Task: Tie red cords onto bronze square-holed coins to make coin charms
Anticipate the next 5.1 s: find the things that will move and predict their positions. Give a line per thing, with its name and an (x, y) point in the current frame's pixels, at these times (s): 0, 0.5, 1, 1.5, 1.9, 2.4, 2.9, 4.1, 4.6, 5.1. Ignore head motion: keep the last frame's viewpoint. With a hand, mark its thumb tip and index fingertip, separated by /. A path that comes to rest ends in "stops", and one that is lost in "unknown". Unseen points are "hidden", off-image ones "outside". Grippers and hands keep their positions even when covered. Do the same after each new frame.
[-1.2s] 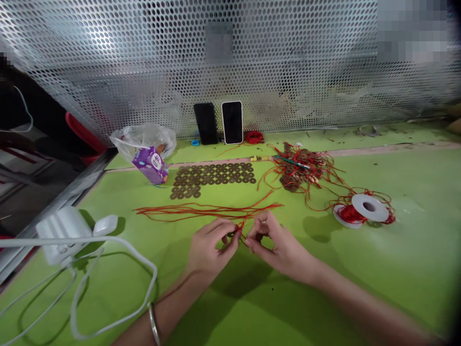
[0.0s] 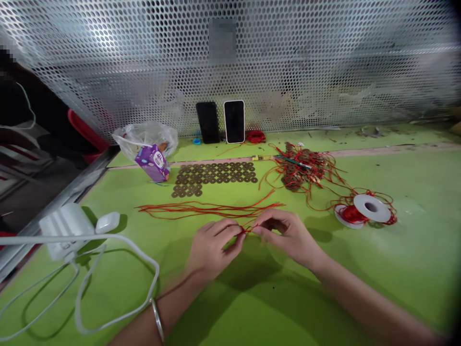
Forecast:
bronze coin with red cord: (243, 233) (245, 238) (239, 229) (228, 218) (229, 221) (228, 220) (230, 223) (244, 227) (242, 235) (240, 236)
left hand: (241, 233)/(244, 235) (247, 239)/(249, 242) (240, 230)/(242, 237) (230, 218)/(230, 221) (231, 216)/(232, 226) (229, 213)/(231, 225) (233, 218)/(232, 228) (243, 230)/(244, 225) (229, 216)/(228, 207) (154, 162)/(142, 160)
right hand: (253, 230)/(254, 229) (270, 212)/(270, 214) (251, 232)/(252, 210) (254, 233)/(251, 210) (251, 243)/(242, 221) (250, 242)/(242, 219) (250, 231)/(244, 221) (252, 217)/(250, 234) (244, 229)/(250, 237) (242, 230)/(247, 237)

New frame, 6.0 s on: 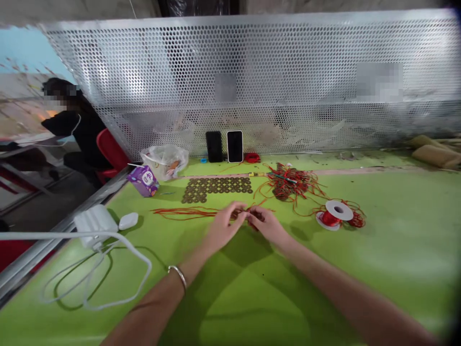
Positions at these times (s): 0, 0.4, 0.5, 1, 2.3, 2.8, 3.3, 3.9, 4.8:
left hand: (245, 213)/(247, 206) (242, 220)/(242, 223) (242, 219)/(241, 223) (242, 216)/(242, 220) (243, 219)/(240, 220) (243, 222)/(242, 219) (244, 221)/(241, 220) (241, 221)/(240, 220) (238, 221)/(241, 212)
right hand: (243, 213)/(247, 220) (243, 213)/(246, 218) (242, 213)/(245, 219) (243, 215)/(246, 217) (245, 215)/(245, 218) (245, 218)/(246, 223) (244, 218)/(246, 224) (243, 217)/(245, 229) (246, 223)/(245, 223)

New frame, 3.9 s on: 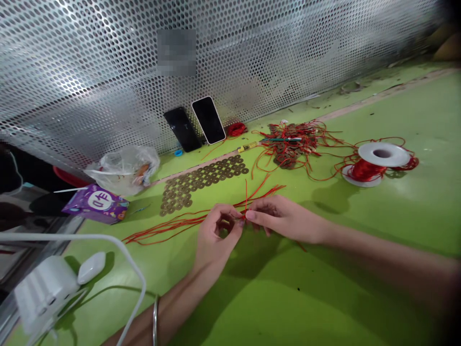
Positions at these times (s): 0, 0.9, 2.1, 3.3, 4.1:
bronze coin with red cord: (241, 217) (238, 216) (238, 218) (226, 207) (229, 207)
left hand: (242, 221)/(240, 219) (237, 223)/(237, 209) (243, 221)/(244, 216) (229, 210)/(232, 212) (233, 211)/(235, 208)
right hand: (242, 216)/(251, 230) (250, 222)/(248, 222) (245, 221)/(247, 220) (244, 248)/(246, 255) (246, 238)/(238, 242)

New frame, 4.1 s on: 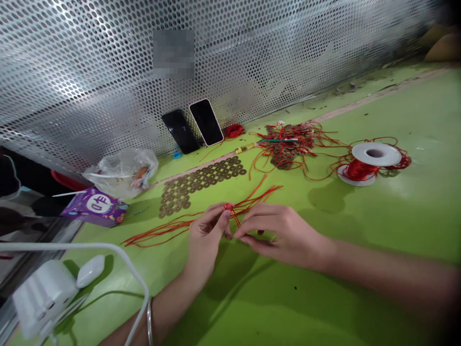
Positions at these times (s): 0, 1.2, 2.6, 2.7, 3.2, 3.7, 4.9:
bronze coin with red cord: (227, 209) (244, 223) (222, 208) (224, 208) (223, 210) (226, 209) (238, 216)
left hand: (231, 212)/(233, 209) (243, 227)/(248, 227) (222, 209)/(226, 207) (226, 210)/(227, 207) (223, 209)/(226, 210) (227, 211)/(230, 209) (240, 222)/(241, 211)
right hand: (244, 238)/(236, 242) (248, 205)/(251, 206) (260, 225)/(239, 203) (260, 224)/(241, 205) (259, 229)/(239, 212) (257, 224)/(242, 218) (249, 215)/(250, 219)

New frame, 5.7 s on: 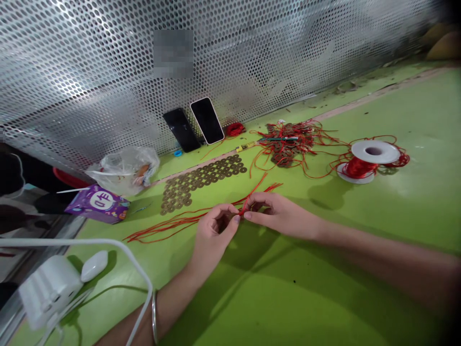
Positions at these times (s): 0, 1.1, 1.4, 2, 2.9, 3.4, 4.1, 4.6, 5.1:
right hand: (243, 217)/(245, 219) (242, 217)/(246, 221) (241, 217)/(245, 223) (242, 217)/(247, 224) (247, 215)/(246, 215) (249, 202)/(242, 198) (267, 182)/(260, 174) (247, 216)/(247, 217) (247, 213)/(246, 217)

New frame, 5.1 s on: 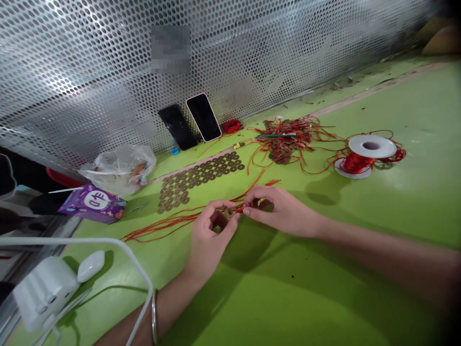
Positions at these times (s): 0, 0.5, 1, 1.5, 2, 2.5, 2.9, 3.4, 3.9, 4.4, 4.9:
bronze coin with red cord: (233, 210) (233, 210) (231, 210) (231, 213) (234, 212) (231, 215) (227, 215) (221, 217) (226, 217) (224, 204) (228, 206)
left hand: (238, 214)/(234, 208) (237, 214)/(236, 206) (238, 215)/(236, 208) (243, 217)/(238, 204) (242, 216)/(239, 219) (240, 214)/(239, 217) (239, 211)/(237, 215) (235, 213)/(230, 221) (238, 215)/(240, 218) (230, 205)/(228, 205) (234, 208)/(231, 208)
right hand: (245, 210)/(244, 214) (245, 209)/(245, 213) (245, 207)/(245, 212) (246, 210)/(244, 213) (245, 213)/(242, 214) (247, 208)/(242, 208) (253, 204)/(239, 194) (252, 215)/(234, 190) (245, 231)/(247, 239) (243, 247)/(248, 256) (244, 235)/(234, 231)

